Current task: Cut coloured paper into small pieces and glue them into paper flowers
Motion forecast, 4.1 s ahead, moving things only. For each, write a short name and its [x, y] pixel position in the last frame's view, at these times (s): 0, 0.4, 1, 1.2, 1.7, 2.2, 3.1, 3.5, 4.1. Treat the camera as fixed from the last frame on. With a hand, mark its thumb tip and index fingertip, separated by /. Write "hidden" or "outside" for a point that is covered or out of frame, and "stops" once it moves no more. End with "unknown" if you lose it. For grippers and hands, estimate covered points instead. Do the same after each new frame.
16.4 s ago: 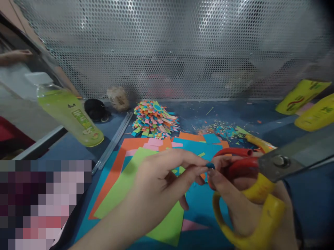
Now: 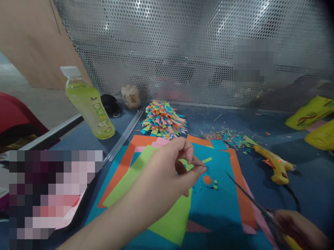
red and yellow scissors: hidden [244, 185] [238, 169] stops
thin blue paper trimmings: [198, 186] [198, 186] [198, 186] [198, 186] [203, 177] hidden hidden hidden hidden
notched blue paper offcut: hidden [186, 167] [186, 167] [186, 167] [186, 167] [186, 167] [186, 167] [187, 165] [193, 159]
left hand: [205, 167]/[188, 164] [181, 174]/[180, 172] [180, 166]/[182, 167] [193, 181]/[200, 165] [196, 176]/[205, 166] [226, 113]/[222, 109] [175, 176]/[178, 177] [180, 167]/[179, 171] [186, 156]/[181, 155]

